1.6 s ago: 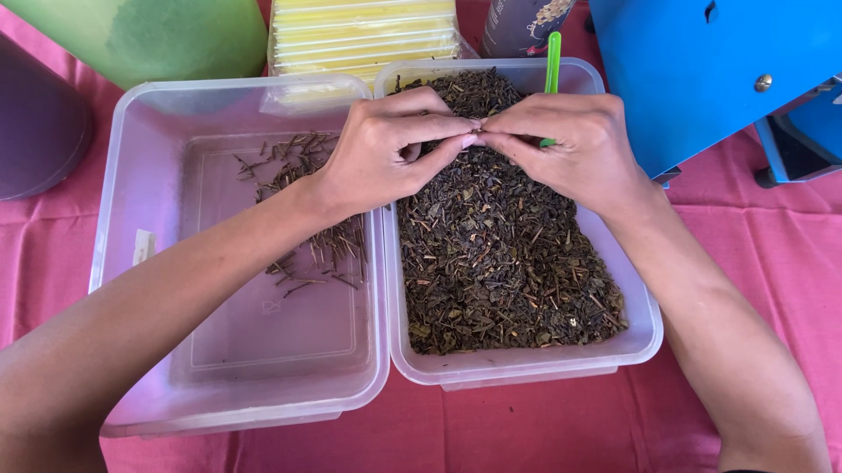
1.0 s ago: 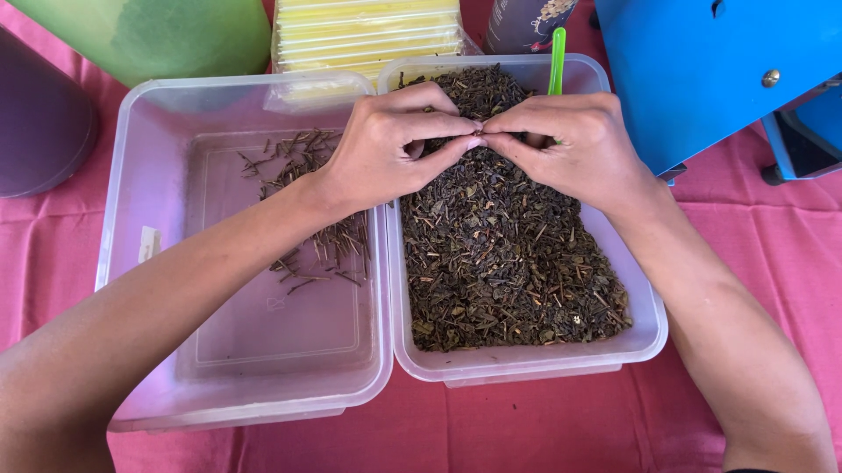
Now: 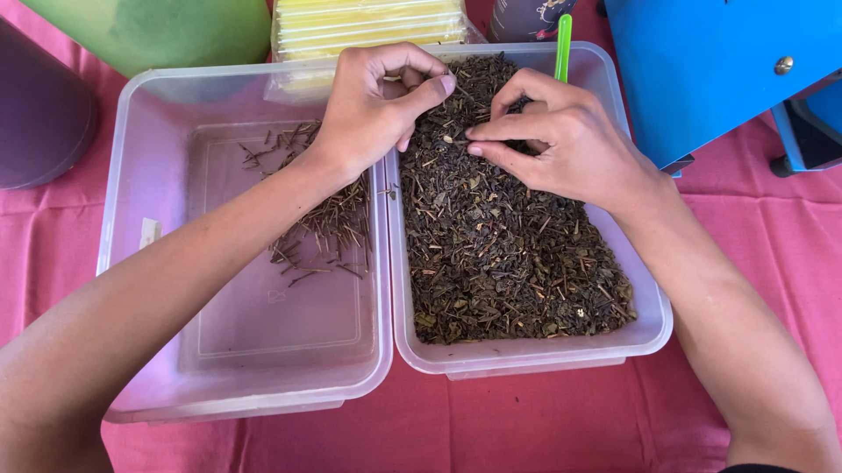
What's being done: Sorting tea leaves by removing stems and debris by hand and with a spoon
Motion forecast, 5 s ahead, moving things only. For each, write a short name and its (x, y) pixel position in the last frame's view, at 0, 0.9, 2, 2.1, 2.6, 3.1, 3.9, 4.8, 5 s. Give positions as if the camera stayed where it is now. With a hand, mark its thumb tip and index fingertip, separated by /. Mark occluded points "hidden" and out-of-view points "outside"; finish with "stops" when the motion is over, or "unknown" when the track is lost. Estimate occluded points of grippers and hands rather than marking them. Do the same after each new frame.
small bunch of tea stems: (450, 75) (480, 103) (463, 92) (462, 84) (465, 82) (470, 101) (480, 116) (483, 115) (489, 89)
left hand: (456, 81)/(451, 92) (472, 107)/(475, 85) (459, 102)/(465, 97) (459, 93)/(466, 87) (461, 92)/(465, 84) (464, 108)/(474, 101) (473, 120)/(475, 114) (479, 118)/(486, 115) (482, 91)/(494, 92)
right hand: (471, 149)/(466, 135) (483, 116)/(486, 107) (554, 62)/(533, 50) (539, 76)/(520, 63) (518, 113)/(519, 111) (499, 99)/(497, 103) (503, 103)/(487, 107) (482, 126)/(483, 117) (494, 93)/(489, 90)

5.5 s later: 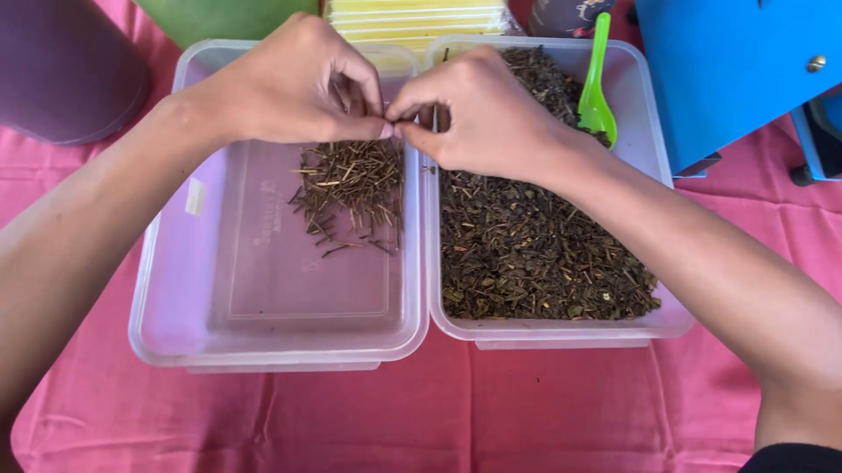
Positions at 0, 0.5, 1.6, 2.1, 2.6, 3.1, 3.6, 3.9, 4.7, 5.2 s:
clump of brown tea stems: hidden (354, 157) (359, 75) (366, 80) (376, 85) (358, 103) (355, 104) hidden hidden (358, 105)
left hand: (378, 131)/(379, 129) (357, 205)/(353, 124) (336, 89)/(345, 45) (357, 127)/(356, 72) (350, 160)/(352, 149) (344, 111)/(348, 110) (351, 114)/(340, 107) (324, 102)/(356, 89) (342, 133)/(362, 131) (334, 116)/(349, 97)
right hand: (399, 133)/(382, 124) (370, 203)/(324, 145) (356, 91)/(341, 59) (367, 84)/(350, 75) (382, 90)/(362, 87) (365, 139)/(363, 106) (367, 106)/(377, 115) (396, 91)/(369, 108) (398, 107)/(361, 127) (395, 109)/(360, 115)

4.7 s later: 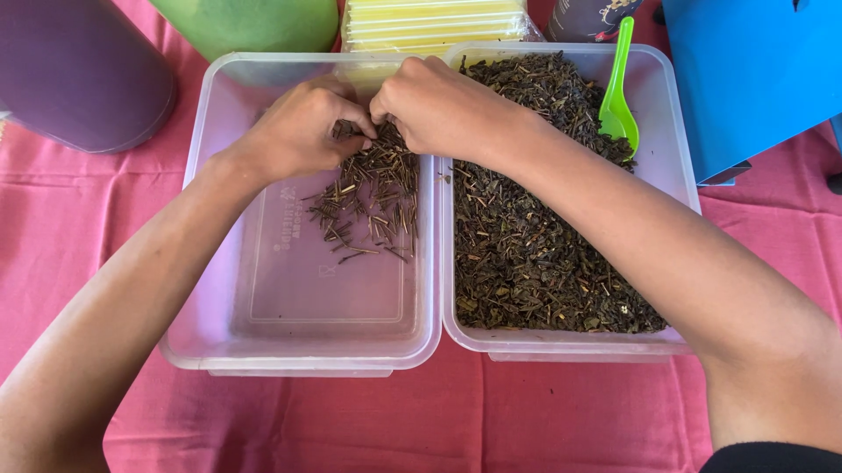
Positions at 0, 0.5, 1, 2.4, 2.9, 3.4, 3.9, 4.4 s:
left hand: (358, 143)/(377, 140) (350, 127)/(365, 108) (350, 120)/(356, 89) (350, 123)/(367, 125) (372, 96)/(369, 78) (474, 99)/(473, 115) (531, 77)/(519, 93) (507, 39)/(492, 62)
right hand: (412, 117)/(375, 137) (409, 119)/(374, 125) (369, 130)/(364, 114) (399, 105)/(379, 122) (383, 37)/(399, 49) (547, 78)/(532, 61) (523, 81)/(525, 78) (464, 175)/(433, 165)

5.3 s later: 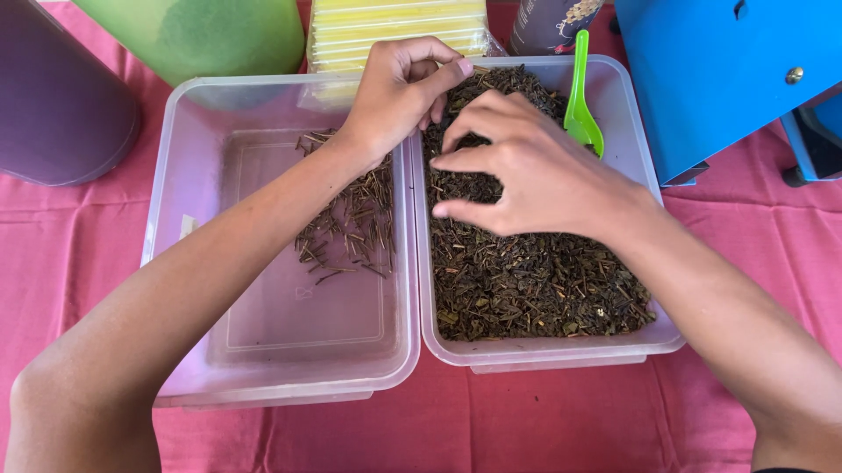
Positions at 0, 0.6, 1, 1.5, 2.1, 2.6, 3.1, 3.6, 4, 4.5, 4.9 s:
thin light brown tea stem: (474, 66) (474, 66) (477, 68) (476, 73) (490, 92) (493, 92) (486, 91) (485, 90) (485, 91) (487, 98) (487, 101)
left hand: (474, 65)/(468, 84) (471, 69)/(471, 80) (470, 74)/(474, 71) (472, 77)/(472, 81) (483, 98)/(485, 88) (483, 98)/(484, 93) (480, 95)/(479, 96) (479, 93)/(479, 96) (478, 95)/(479, 95) (483, 105)/(486, 95) (483, 110)/(485, 96)
right hand: (441, 219)/(434, 167) (487, 99)/(489, 86) (507, 69)/(505, 50) (499, 89)/(494, 59) (496, 100)/(497, 68) (493, 107)/(495, 77) (504, 82)/(504, 90) (503, 87)/(503, 87) (517, 59)/(523, 57) (488, 105)/(496, 98) (487, 108)/(496, 111)

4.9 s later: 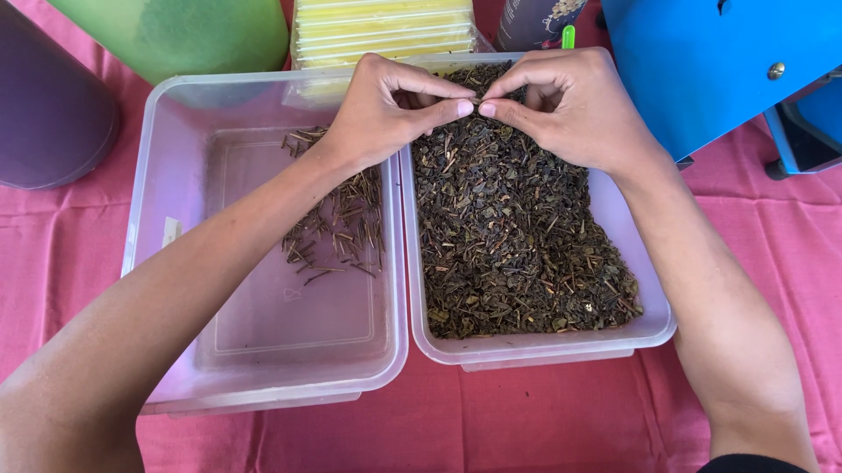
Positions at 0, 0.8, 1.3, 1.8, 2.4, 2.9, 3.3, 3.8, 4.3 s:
short tea stem with leaf: hidden hidden hidden hidden (477, 83) (475, 88) (489, 68) (472, 87) (467, 108)
left hand: (473, 109)/(474, 94) (465, 94)/(465, 91) (453, 67)/(447, 76) (455, 68)/(449, 78) (463, 88)/(466, 82) (468, 98)/(473, 85) (450, 90)/(442, 95) (461, 96)/(465, 80) (465, 109)/(463, 104)
right hand: (477, 106)/(486, 109) (515, 148)/(519, 141) (462, 177)/(448, 118) (459, 177)/(447, 150) (478, 92)/(484, 76) (480, 88)/(484, 92) (493, 65)/(499, 72) (477, 92)/(483, 88) (467, 119)/(465, 91)

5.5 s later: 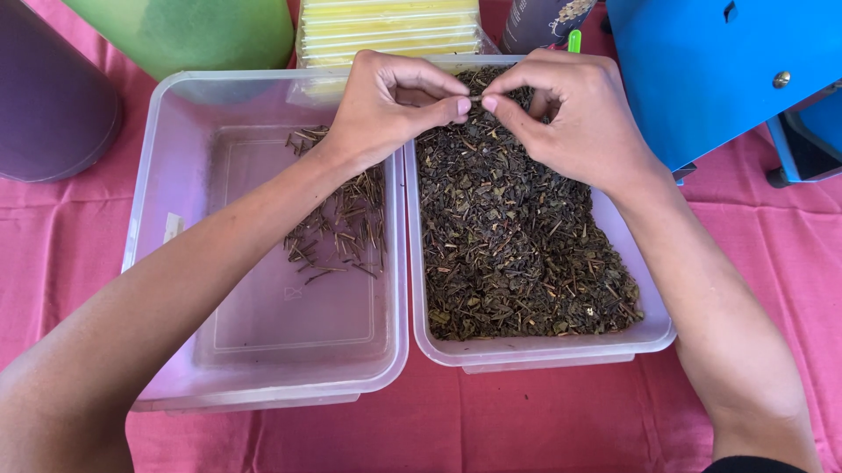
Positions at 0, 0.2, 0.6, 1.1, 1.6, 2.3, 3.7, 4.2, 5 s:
left hand: (474, 114)/(472, 94) (462, 99)/(466, 64) (478, 114)/(482, 98) (477, 121)/(476, 100) (477, 124)/(476, 115) (479, 123)/(481, 114) (467, 79)/(466, 85) (469, 89)/(467, 87) (475, 94)/(469, 96)
right hand: (483, 97)/(485, 98) (490, 89)/(496, 93) (482, 105)/(486, 98) (473, 109)/(480, 112) (477, 116)/(476, 105) (475, 110)/(476, 107) (473, 141)/(456, 119) (485, 112)/(489, 102) (506, 86)/(502, 76)

